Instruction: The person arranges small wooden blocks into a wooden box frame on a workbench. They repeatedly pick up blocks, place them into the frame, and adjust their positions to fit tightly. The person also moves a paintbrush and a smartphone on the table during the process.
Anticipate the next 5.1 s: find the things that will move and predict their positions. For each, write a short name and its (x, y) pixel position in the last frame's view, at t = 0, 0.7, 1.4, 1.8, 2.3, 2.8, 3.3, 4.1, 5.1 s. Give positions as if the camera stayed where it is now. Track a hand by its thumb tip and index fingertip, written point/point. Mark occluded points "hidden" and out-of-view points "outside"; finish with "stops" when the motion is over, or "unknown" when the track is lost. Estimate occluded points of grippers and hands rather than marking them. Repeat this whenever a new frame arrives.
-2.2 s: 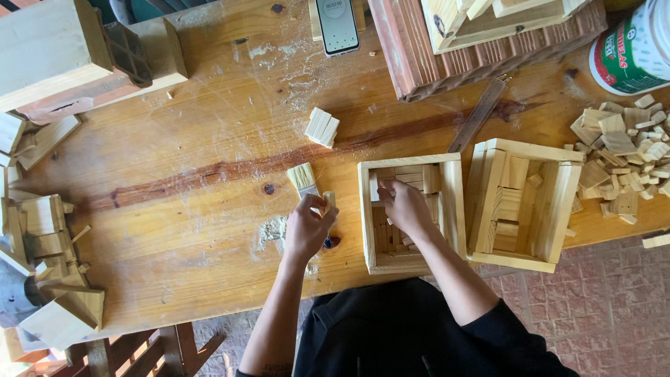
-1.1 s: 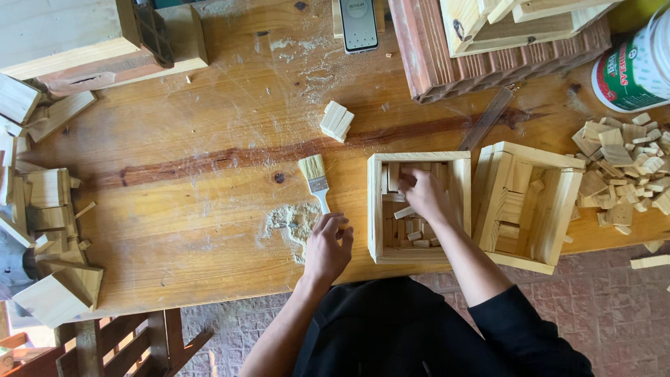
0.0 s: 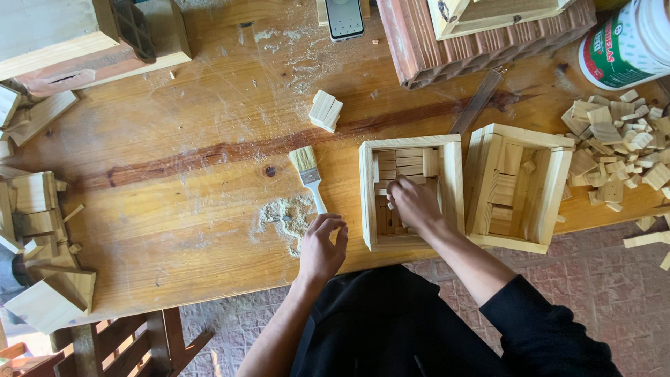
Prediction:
small pale wooden block: (376, 168) (376, 168) (376, 168) (376, 168) (376, 168) (379, 169) (386, 204) (387, 206) hidden
flat rectangular wooden block: (430, 162) (430, 162) (430, 162) (430, 162) (430, 162) (430, 162) (430, 162) (430, 162) (448, 199)
left hand: (344, 228)/(344, 226) (339, 234)/(340, 233) (344, 241)/(345, 239) (344, 242)/(345, 240) (345, 243)/(344, 241) (347, 243)/(348, 241) (350, 241)/(351, 241) (362, 236)/(363, 235) (424, 178)/(416, 178)
right hand: (394, 197)/(395, 195) (392, 194)/(393, 190) (395, 210)/(395, 210) (391, 200)/(395, 201) (385, 183)/(388, 167) (385, 181)/(390, 168) (404, 211)/(399, 201) (420, 218)/(413, 212) (449, 209)/(444, 205)

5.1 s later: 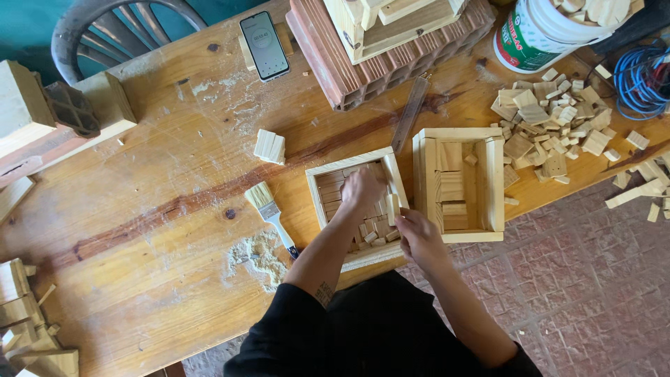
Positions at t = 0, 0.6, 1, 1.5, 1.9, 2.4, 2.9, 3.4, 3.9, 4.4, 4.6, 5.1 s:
flat rectangular wooden block: (394, 209) (377, 202) (375, 173) (380, 174) (380, 174) hidden hidden hidden hidden hidden hidden hidden
left hand: (379, 190)/(373, 191) (360, 195)/(354, 192) (350, 226)/(344, 219) (350, 213)/(350, 204) (385, 227)/(385, 196) (378, 195)/(377, 173) (380, 195)/(378, 175) (381, 194)/(380, 178) (382, 193)/(378, 178) (376, 194)/(375, 178) (381, 201)/(374, 181) (387, 187)/(380, 184)
right hand: (397, 218)/(396, 215) (378, 211)/(382, 212) (368, 186)/(373, 186) (382, 206)/(385, 210) (389, 216)/(388, 219) (398, 213)/(404, 205) stops

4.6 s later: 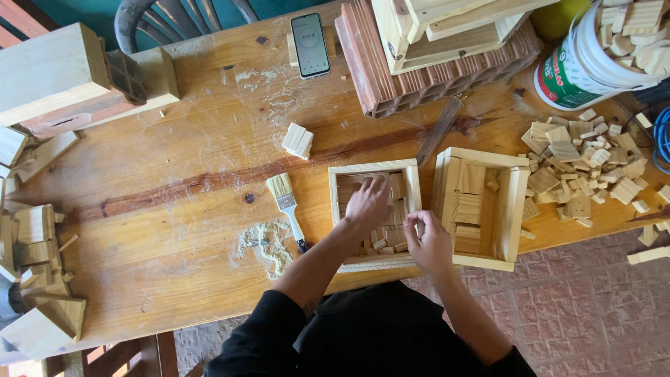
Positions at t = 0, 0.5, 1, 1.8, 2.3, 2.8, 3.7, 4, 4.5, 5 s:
left hand: (391, 209)/(387, 188) (400, 197)/(393, 192) (376, 224)/(374, 219) (382, 210)/(381, 211) (397, 196)/(391, 186) (398, 198)/(391, 194) (377, 226)/(372, 223) (385, 226)/(389, 211) (389, 227)/(394, 216) (380, 202)/(380, 183)
right hand: (406, 222)/(410, 219) (408, 221)/(412, 218) (407, 220)/(410, 217) (410, 220)/(413, 219) (411, 222)/(414, 219) (411, 221)/(413, 220) (412, 219)/(414, 217) (409, 218)/(412, 217) (410, 218)/(414, 217) (389, 229)/(388, 228)

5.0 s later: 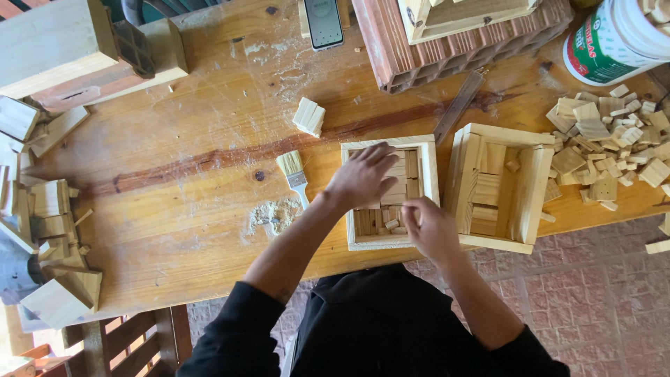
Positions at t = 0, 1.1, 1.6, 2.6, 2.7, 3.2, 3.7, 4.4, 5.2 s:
bunch of flat wooden blocks: (309, 115) (309, 115) (309, 115) (364, 183) (357, 184) (334, 210) (325, 216) stops
left hand: (397, 181)/(398, 160) (313, 228)/(316, 226) (311, 167)/(301, 155) (359, 206)/(348, 174) (350, 204)/(341, 175) (334, 228)/(317, 209) (326, 235)/(306, 217) stops
right hand: (404, 209)/(404, 207) (376, 219)/(378, 212) (370, 213)/(373, 211) (402, 220)/(399, 219) (392, 226)/(394, 228) (399, 224)/(399, 227) (389, 233)/(391, 225) (382, 232)/(388, 226) (393, 219)/(395, 213)

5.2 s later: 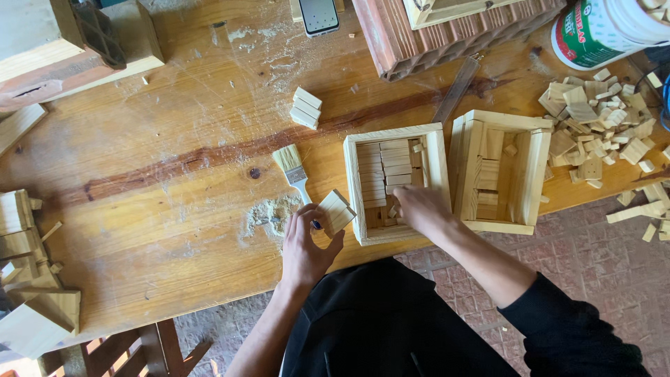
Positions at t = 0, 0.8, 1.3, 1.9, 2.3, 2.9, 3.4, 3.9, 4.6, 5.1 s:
bunch of flat wooden blocks: (335, 213) (334, 217) (338, 215) (341, 215) (341, 214) (340, 214) (339, 216) (337, 219) (335, 220) (374, 200)
left hand: (341, 232)/(322, 215) (341, 235)/(322, 221) (344, 234)/(324, 220) (348, 235)/(330, 220) (347, 234)/(329, 219) (345, 234)/(328, 221) (346, 236)/(327, 223) (345, 239)/(325, 225) (343, 239)/(323, 225) (376, 222)/(367, 197)
right hand: (403, 209)/(405, 204) (416, 180)/(417, 175) (412, 219)/(416, 221) (401, 216)/(404, 222) (404, 209)/(405, 217) (417, 188)/(418, 172) (421, 207)/(423, 215) (423, 208)/(426, 218) (409, 173)/(414, 161) (387, 190)/(383, 182)

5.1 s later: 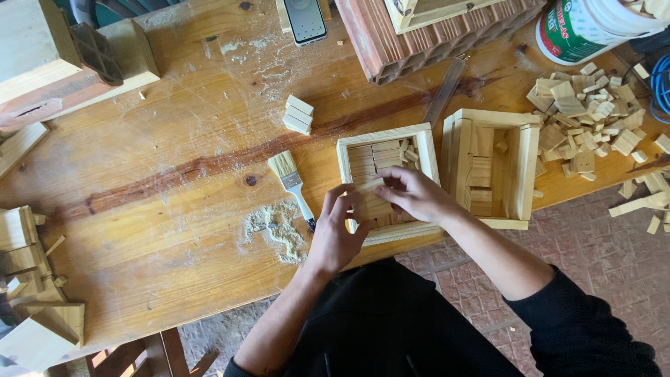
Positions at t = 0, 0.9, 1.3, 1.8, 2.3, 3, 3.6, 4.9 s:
bunch of flat wooden blocks: (365, 201) (338, 204) (320, 235) (312, 240) (312, 247) (329, 246) (361, 213) (366, 211)
thin pale wooden block: hidden (385, 191) (370, 215) (371, 215) (371, 215) (371, 215) hidden hidden
left hand: (368, 223)/(359, 199) (320, 190)/(326, 185) (307, 222)/(310, 221) (297, 227)/(300, 226) (298, 232)/(300, 232) (323, 239)/(323, 232) (361, 215)/(353, 195) (371, 215)/(363, 200)
right hand: (378, 191)/(374, 184) (394, 193)/(395, 182) (379, 216)/(381, 221) (406, 208)/(405, 208) (395, 169)/(396, 163) (365, 192)/(363, 188) (418, 204)/(411, 197) (401, 207)/(405, 210)

